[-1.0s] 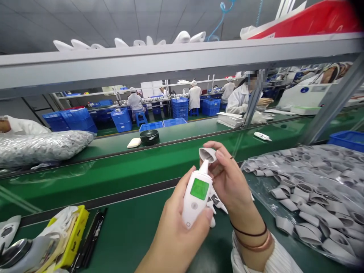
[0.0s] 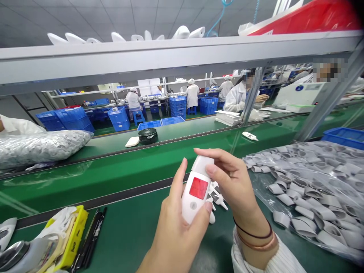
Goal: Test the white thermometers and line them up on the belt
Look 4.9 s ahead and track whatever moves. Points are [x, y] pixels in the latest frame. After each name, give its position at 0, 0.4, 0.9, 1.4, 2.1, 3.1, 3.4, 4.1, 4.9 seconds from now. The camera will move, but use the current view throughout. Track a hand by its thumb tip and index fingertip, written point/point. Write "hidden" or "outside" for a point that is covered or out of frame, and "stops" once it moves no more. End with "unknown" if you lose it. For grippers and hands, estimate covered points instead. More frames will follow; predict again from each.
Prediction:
white digital thermometer: [196, 193] [197, 195] [192, 196] [118, 218] [112, 226] stops
white digital thermometer: [212, 218] [212, 218] [212, 218] [212, 218] [207, 213] [190, 189] [191, 195] [195, 199] [200, 195]
white probe cap: [203, 165] [209, 157] [195, 170] [121, 206] stops
white probe cap: hidden hidden hidden hidden [282, 176] [213, 152] [203, 163] [199, 171] [201, 168]
left hand: [210, 196]/[184, 161] [210, 197]/[184, 161] [208, 196]/[184, 161] [117, 219]/[118, 208] [203, 203]/[197, 195] [195, 188]/[192, 172] [206, 202]/[186, 164] [208, 201]/[183, 163] [205, 198]/[194, 206]
right hand: [203, 160]/[195, 150] [211, 153]/[200, 147] [197, 163]/[188, 153] [275, 182]/[272, 189] [273, 170]/[272, 172] [220, 148]/[213, 148] [205, 161]/[196, 152] [200, 170]/[186, 158] [200, 165]/[189, 160]

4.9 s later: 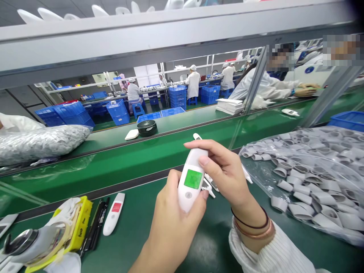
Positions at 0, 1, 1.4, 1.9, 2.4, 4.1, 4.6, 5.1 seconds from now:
white digital thermometer: [191, 184] [169, 176] [167, 170] [170, 184] [169, 170] [161, 158] [153, 162] [153, 162]
white digital thermometer: [197, 137] [197, 137] [197, 137] [197, 137] [197, 137] [197, 137] [153, 136] hidden
white probe cap: [197, 157] [167, 147] [169, 149] [180, 156] [172, 150] [164, 154] [156, 156] [156, 156]
left hand: [202, 186]/[190, 195] [166, 165]/[179, 167] [168, 166]/[174, 161] [175, 183]/[175, 151] [175, 175]/[163, 144] [163, 157]/[159, 154] [144, 151]/[140, 151] [140, 146]/[148, 143]
right hand: [196, 154]/[184, 149] [204, 150]/[197, 160] [180, 164]/[189, 177] [179, 171]/[172, 177] [171, 176]/[173, 176] unknown

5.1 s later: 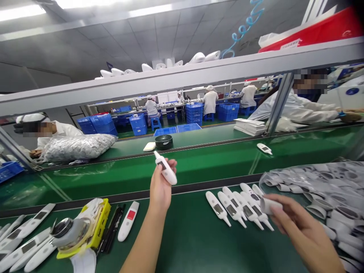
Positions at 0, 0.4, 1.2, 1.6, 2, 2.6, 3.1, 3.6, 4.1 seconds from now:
white digital thermometer: [166, 168] [193, 197] [205, 207] [208, 207] [209, 204] [205, 201] [194, 187] [184, 181] [188, 192]
white probe cap: [271, 206] [243, 171] [216, 175] [214, 178] [215, 178] [209, 177] [200, 168] [183, 162] [195, 169]
small metal pry tool: hidden hidden hidden hidden hidden hidden [223, 182] [193, 181] hidden
left hand: [160, 160]/[167, 159] [201, 195]/[204, 182] [219, 208]/[197, 170] [211, 205]/[201, 171] [222, 210]/[215, 200] [216, 204]/[208, 209] [205, 190]/[191, 177] [183, 177]/[186, 168] [188, 181]/[195, 182]
right hand: [266, 201]/[260, 195] [244, 165]/[236, 162] [213, 171]/[205, 165] [211, 172]/[203, 168] [211, 171]/[203, 169] [206, 171]/[199, 169] [220, 169]/[209, 166] [197, 181]/[201, 193] [195, 184]/[189, 185]

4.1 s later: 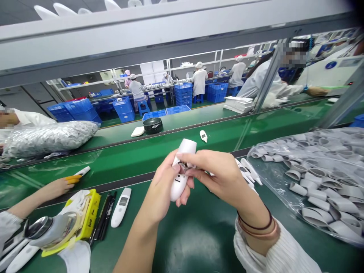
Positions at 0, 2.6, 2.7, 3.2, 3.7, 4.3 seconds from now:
white digital thermometer: [181, 173] [179, 154] [188, 156] [187, 175] [193, 190] [192, 181]
white probe cap: [188, 147] [179, 142] [189, 140] [191, 154] [201, 164] [194, 160]
left hand: [180, 161]/[188, 161] [183, 150]/[184, 153] [190, 151]/[192, 157] [186, 170]/[191, 158] [196, 195]/[199, 160] [194, 191]/[183, 153]
right hand: [188, 164]/[181, 165] [271, 167]/[272, 174] [256, 166]/[256, 174] [198, 176]/[207, 195] [204, 187]/[195, 189] [192, 187]/[194, 190]

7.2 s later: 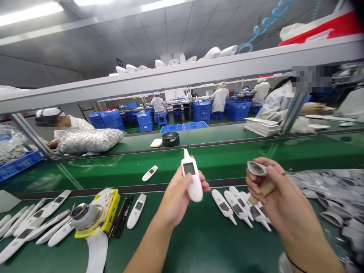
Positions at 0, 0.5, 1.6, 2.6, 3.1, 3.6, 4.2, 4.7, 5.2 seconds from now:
white digital thermometer: [192, 177] [224, 201] [238, 192] hidden [215, 188] [210, 188] [217, 184] [203, 187] [212, 185]
white probe cap: [257, 168] [239, 170] [226, 177] [199, 162] [208, 168] [207, 167] [211, 171] [203, 164] [211, 170]
small metal pry tool: [254, 200] [272, 193] hidden [213, 184] [216, 184] [243, 213] hidden hidden [314, 212]
left hand: [192, 169]/[198, 164] [235, 213]/[211, 168] [225, 200]/[218, 206] [205, 177]/[212, 178] [203, 177]/[206, 168] [206, 194]/[204, 164] [209, 201]/[205, 165] [206, 192]/[198, 159] [210, 190]/[207, 165]
right hand: [265, 161]/[257, 164] [243, 171]/[233, 160] [228, 176]/[218, 164] [216, 183]/[220, 197] [211, 184]/[211, 190] [217, 190]/[215, 191] [201, 191]/[211, 189] [328, 209]/[314, 209] [327, 210]/[317, 208]

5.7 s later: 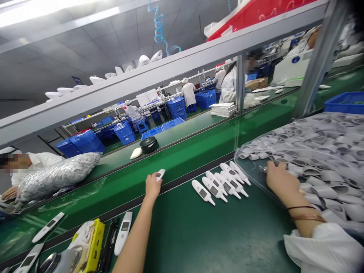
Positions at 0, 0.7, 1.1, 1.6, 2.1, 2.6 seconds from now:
white digital thermometer: [160, 175] [140, 184] stops
white digital thermometer: [202, 192] [201, 196] [169, 188] [175, 199] [173, 198] [174, 196]
white probe cap: [162, 171] [144, 177] stops
white probe cap: hidden [268, 158] [206, 146] [179, 164] [178, 169] [178, 172]
small metal pry tool: [263, 168] [243, 160] [223, 151] [201, 168] hidden hidden
left hand: [164, 176]/[160, 172] [200, 195]/[200, 191] [174, 188]/[172, 171] [186, 201]/[171, 172] [184, 198]/[170, 171] [186, 200]/[180, 197]
right hand: [270, 165]/[267, 169] [260, 157]/[261, 156] [203, 148]/[206, 144] [175, 162]/[177, 158] [173, 168]/[168, 162] [175, 169]/[168, 165]

